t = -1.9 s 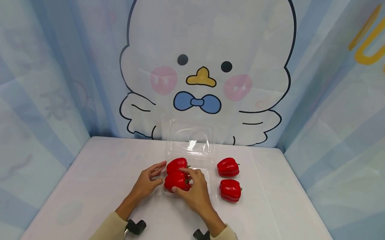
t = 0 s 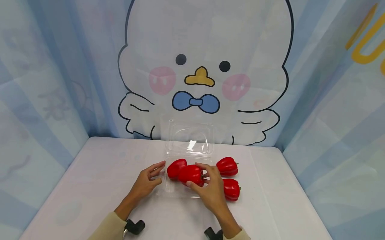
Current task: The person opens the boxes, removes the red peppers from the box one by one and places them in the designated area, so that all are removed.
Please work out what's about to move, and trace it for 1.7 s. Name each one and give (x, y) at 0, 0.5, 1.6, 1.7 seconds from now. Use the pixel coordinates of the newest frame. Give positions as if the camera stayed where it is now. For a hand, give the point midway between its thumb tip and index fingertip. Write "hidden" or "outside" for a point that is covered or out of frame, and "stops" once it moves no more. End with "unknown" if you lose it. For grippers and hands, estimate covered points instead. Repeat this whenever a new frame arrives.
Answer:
red bell pepper: hidden (196, 173) (212, 162) (215, 161)

